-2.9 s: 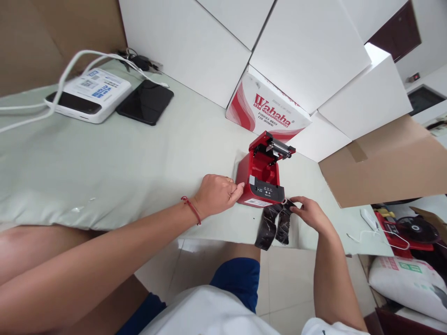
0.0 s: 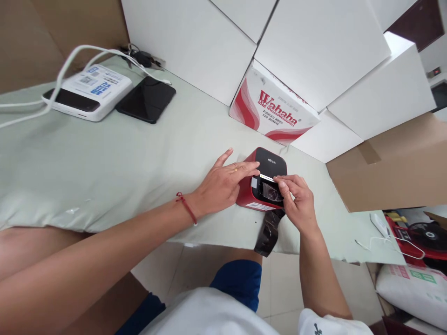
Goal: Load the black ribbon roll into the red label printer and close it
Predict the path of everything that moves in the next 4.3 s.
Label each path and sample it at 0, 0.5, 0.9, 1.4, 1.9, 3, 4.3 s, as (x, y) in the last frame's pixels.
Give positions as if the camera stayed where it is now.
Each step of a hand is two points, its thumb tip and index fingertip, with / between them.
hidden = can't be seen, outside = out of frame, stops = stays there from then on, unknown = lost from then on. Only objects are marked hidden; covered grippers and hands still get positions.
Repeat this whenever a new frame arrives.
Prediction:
black ribbon roll: (269, 230) (269, 230) (269, 230) (269, 230) (269, 230) hidden (267, 183)
black ribbon roll: (271, 193) (268, 195) (267, 194) (264, 180) (267, 171) (281, 233) (266, 236)
left hand: (233, 181)/(263, 168) (241, 182)/(256, 182) (239, 180)/(254, 184) (238, 181)/(256, 186) (234, 191)/(257, 181) (232, 196)/(257, 181) (238, 208)/(267, 193)
right hand: (281, 183)/(272, 180) (278, 208)/(270, 199) (277, 210)/(270, 202) (283, 178)/(277, 180) (271, 178)/(265, 170) (284, 231)/(273, 227) (263, 179)/(256, 179)

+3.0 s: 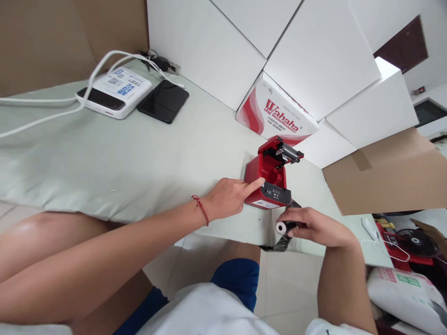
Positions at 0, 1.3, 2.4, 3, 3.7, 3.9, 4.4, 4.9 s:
red label printer: (267, 179) (263, 176) (266, 179) (267, 179) (265, 183) (263, 185) (260, 182) (259, 182)
black ribbon roll: hidden (272, 183) (273, 198) (273, 194) (273, 194) (273, 194) (263, 209) (257, 188)
black ribbon roll: (285, 227) (276, 224) stops
left hand: (238, 194)/(262, 181) (243, 205)/(271, 193) (246, 204)/(271, 196) (244, 186)/(265, 178) (239, 201)/(260, 174) (234, 200)/(257, 183) (233, 197)/(255, 192) (230, 195)/(253, 191)
right hand: (286, 227)/(276, 224) (266, 179)/(259, 180) (287, 187)/(280, 179) (288, 185)/(278, 181) (289, 184)/(281, 172) (284, 192)/(280, 177) (283, 213)/(266, 206) (279, 214)/(265, 209)

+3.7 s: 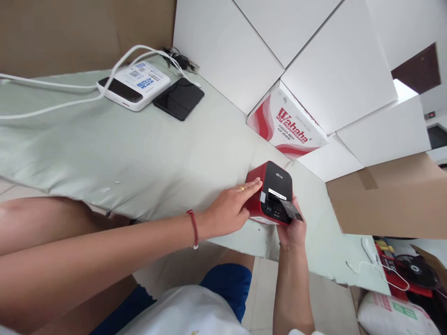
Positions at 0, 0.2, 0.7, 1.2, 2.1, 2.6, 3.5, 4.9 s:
black ribbon roll: (285, 207) (285, 207) (269, 221) (265, 198) (307, 198) (290, 216) (263, 247) (263, 247)
black ribbon roll: (283, 240) (283, 240) (283, 240) (283, 240) (283, 240) (283, 240) (318, 238) (268, 203)
left hand: (242, 206)/(267, 182) (237, 205)/(263, 191) (237, 202)/(259, 199) (234, 200)/(258, 198) (232, 206)/(259, 197) (236, 210)/(262, 196) (233, 210)/(261, 197) (258, 227)/(271, 225)
right hand: (295, 196)/(287, 182) (288, 203)/(286, 187) (287, 226)/(270, 216) (282, 226)/(269, 219) (305, 206)/(302, 193) unknown

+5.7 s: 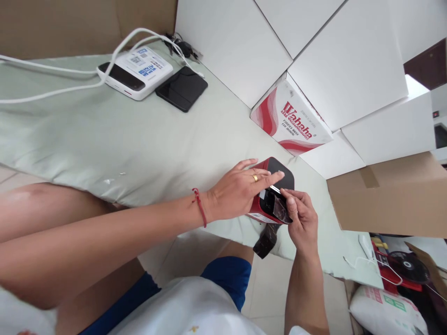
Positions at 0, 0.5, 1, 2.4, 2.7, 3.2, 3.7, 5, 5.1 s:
black ribbon roll: (266, 240) (266, 240) (266, 240) (266, 240) (266, 240) (266, 240) (292, 247) (269, 191) (270, 192)
black ribbon roll: (278, 207) (278, 207) (273, 208) (274, 189) (310, 201) (295, 217) (285, 239) stops
left hand: (258, 187)/(283, 179) (251, 184)/(283, 168) (250, 187)/(256, 198) (241, 193)/(255, 194) (240, 194)/(256, 194) (243, 193)/(254, 195) (242, 195)/(255, 195) (268, 224)/(275, 227) (269, 225)/(273, 229)
right hand: (289, 200)/(279, 190) (288, 198)/(280, 191) (281, 222)/(271, 215) (272, 189)/(266, 183) (308, 208)/(306, 196) (296, 212)/(294, 206) (297, 252)/(285, 243) (310, 160)/(307, 149) (301, 164)/(299, 153)

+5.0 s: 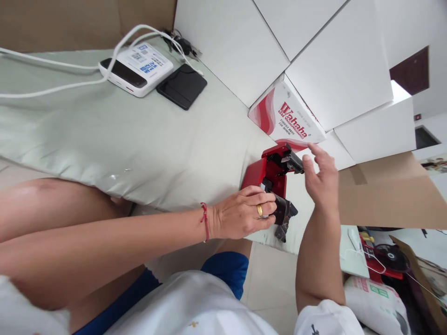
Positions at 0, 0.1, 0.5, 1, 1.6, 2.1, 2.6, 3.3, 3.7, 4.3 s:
red label printer: (267, 177) (267, 177) (272, 185) (269, 185) (270, 186) (271, 182) (270, 178) (272, 182) stops
black ribbon roll: (268, 187) (269, 188) (280, 204) (280, 204) (276, 207) (271, 186) (274, 188) (323, 197) (290, 212) (263, 235)
black ribbon roll: (284, 225) (284, 225) (284, 225) (284, 225) (284, 225) (284, 225) (284, 225) (284, 225) (284, 225) (301, 220)
left hand: (268, 217)/(274, 220) (269, 219)/(273, 222) (257, 189)/(282, 182) (250, 182)/(279, 174) (257, 183)/(263, 193) (251, 182)/(259, 192) (257, 188)/(261, 194) (259, 188)/(266, 187) (263, 191)/(243, 198) (262, 190)/(245, 198)
right hand: (306, 158)/(303, 148) (298, 162)/(296, 152) (289, 192)/(280, 185) (288, 194)/(277, 188) (281, 222)/(275, 213) (281, 219)/(275, 212) (276, 185)/(270, 179) (319, 207)/(315, 196) (284, 209)/(281, 204) (298, 223)/(293, 214)

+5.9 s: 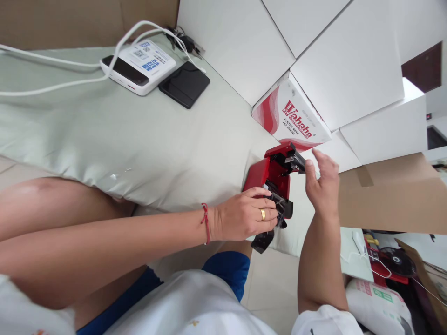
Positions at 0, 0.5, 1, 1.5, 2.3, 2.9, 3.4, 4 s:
red label printer: (269, 178) (271, 179) (274, 184) (274, 184) (269, 188) stops
black ribbon roll: (275, 194) (283, 207) (279, 206) stops
left hand: (274, 221)/(275, 224) (274, 221)/(277, 225) (263, 185)/(277, 184) (264, 181)/(272, 189) (264, 174)/(274, 166) (268, 178)/(269, 155) (269, 180)/(273, 157) (263, 188)/(271, 154)
right hand: (308, 163)/(309, 151) (295, 193)/(289, 185) (289, 196)/(283, 191) (287, 196)/(281, 192) (288, 202)/(282, 194) (282, 205)/(282, 188) (284, 202)/(280, 190) (283, 218)/(275, 212)

